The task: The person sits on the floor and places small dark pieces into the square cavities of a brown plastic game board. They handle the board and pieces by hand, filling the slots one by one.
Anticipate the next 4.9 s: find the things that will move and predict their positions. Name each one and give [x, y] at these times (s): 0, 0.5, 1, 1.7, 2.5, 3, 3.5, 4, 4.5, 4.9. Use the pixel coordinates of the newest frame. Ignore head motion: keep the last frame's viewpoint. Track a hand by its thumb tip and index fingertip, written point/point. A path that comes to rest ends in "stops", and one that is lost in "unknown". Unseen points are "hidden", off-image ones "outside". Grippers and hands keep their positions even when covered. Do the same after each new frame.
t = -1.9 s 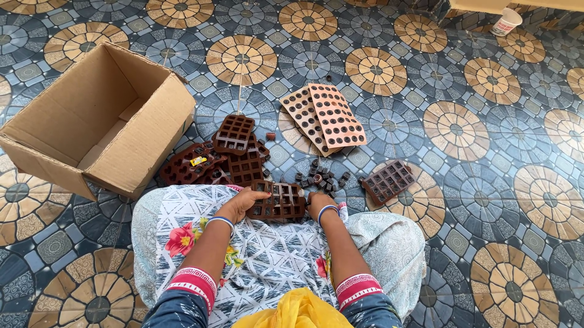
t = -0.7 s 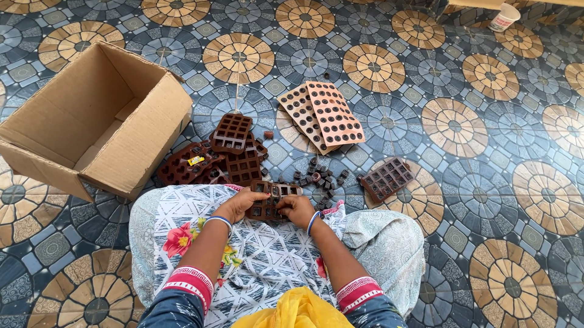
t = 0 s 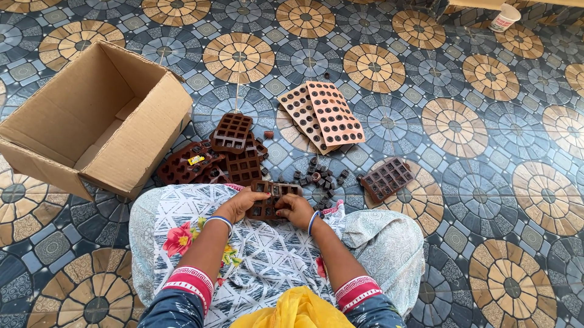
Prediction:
left hand: [269, 195]/[269, 196] [266, 196]/[264, 194] [263, 196]/[257, 195] [262, 195]/[262, 195] stops
right hand: [278, 214]/[279, 208] [302, 193]/[304, 187] [308, 196]/[311, 183] [284, 194]/[278, 187] [286, 200]/[280, 193] [290, 209]/[278, 196] [325, 202]/[325, 196] [317, 189]/[319, 184] [283, 201]/[281, 199] [284, 200]/[281, 198]

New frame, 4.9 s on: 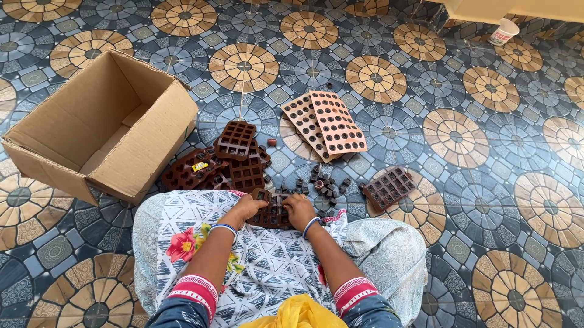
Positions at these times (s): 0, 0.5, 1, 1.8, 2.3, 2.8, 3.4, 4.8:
right hand: [286, 207]/[284, 205] [283, 209]/[282, 206] [284, 208]/[287, 205] [315, 205]/[314, 198] [291, 218]/[280, 214] [287, 217]/[285, 215] [287, 218]/[288, 214] [325, 208]/[327, 202]

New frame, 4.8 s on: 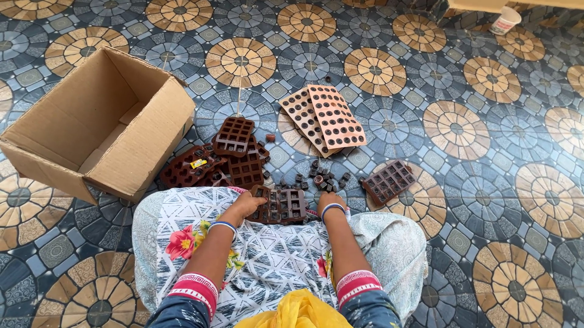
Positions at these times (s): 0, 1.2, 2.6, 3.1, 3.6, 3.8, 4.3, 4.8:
right hand: [323, 204]/[325, 198] [296, 215]/[297, 210] [303, 195]/[303, 185] [298, 207]/[290, 202] [302, 209]/[292, 205] [311, 202]/[306, 196] [326, 204]/[326, 200] [301, 202]/[294, 196]

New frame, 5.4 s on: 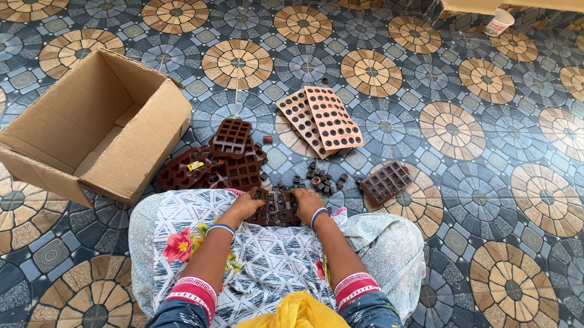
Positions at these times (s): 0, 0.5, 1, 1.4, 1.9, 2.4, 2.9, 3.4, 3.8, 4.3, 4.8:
brown square-cavity tray: [275, 207] [275, 208] [274, 209] [273, 208] [274, 207] [301, 189] [384, 180] stops
brown square-cavity tray: [231, 138] [231, 138] [231, 138] [231, 138] [231, 138] [231, 138] [231, 138] [231, 138] [231, 138] [232, 140] [294, 186]
left hand: [263, 202]/[258, 200] [264, 202]/[260, 201] [264, 203]/[260, 201] [261, 203]/[254, 189] [261, 203]/[257, 192] [260, 195]/[260, 193] [261, 195]/[261, 195] [243, 181]/[243, 178] [238, 155]/[239, 152] [234, 170]/[235, 155] [277, 212]/[280, 205]
right hand: [302, 205]/[292, 191] [297, 210]/[289, 196] [299, 208]/[289, 198] [296, 212]/[289, 195] [292, 202]/[299, 202] [326, 180]/[326, 178] [365, 181]/[364, 186] [320, 179]/[326, 174] [314, 182]/[317, 176] [308, 195]/[313, 186] [313, 183]/[300, 184]

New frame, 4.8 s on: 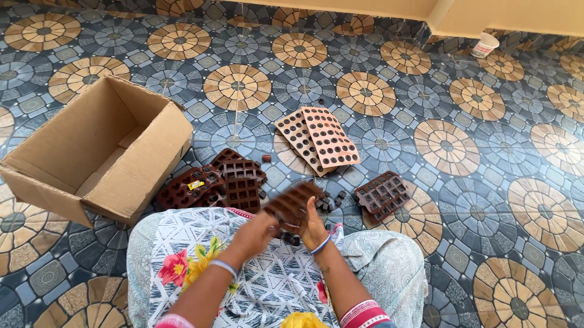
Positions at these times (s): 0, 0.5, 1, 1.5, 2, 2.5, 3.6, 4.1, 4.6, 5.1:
brown square-cavity tray: [292, 204] [279, 229] [271, 237] [276, 237] [277, 239] [278, 243] [278, 243] [276, 238] stops
small dark piece: hidden hidden hidden hidden [293, 207] [281, 212] [277, 212] [272, 208] stops
left hand: [275, 231]/[278, 224] [252, 199]/[266, 203] [266, 212]/[263, 217] [273, 216]/[277, 216] [278, 226]/[275, 208] [281, 229]/[281, 213] [282, 232]/[282, 214] [276, 226]/[275, 210] stops
right hand: [311, 201]/[298, 202] [289, 214]/[279, 213] [316, 219]/[324, 210] [325, 225]/[328, 220] [295, 215]/[295, 202] [286, 218]/[284, 207] [281, 221]/[282, 213] [307, 202]/[308, 199] [302, 228]/[307, 224] [304, 218]/[309, 205]

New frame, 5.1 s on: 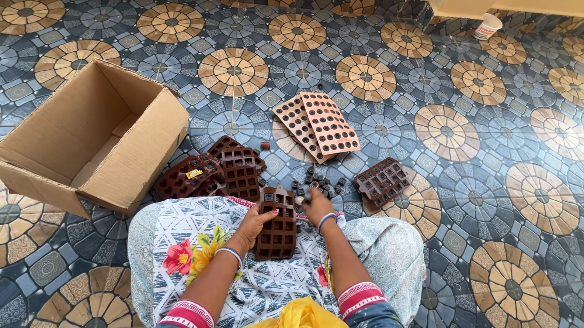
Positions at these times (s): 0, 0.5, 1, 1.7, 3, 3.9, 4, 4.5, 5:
small dark piece: [308, 195] [290, 194] [281, 200] [277, 197] [281, 198] stops
right hand: [304, 206]/[309, 193] [290, 201]/[290, 187] [286, 206]/[287, 200] [292, 210]/[278, 198] [317, 216]/[320, 207] [302, 194]/[301, 189] [298, 197]/[296, 193] [291, 201]/[290, 196] [288, 201]/[292, 195]

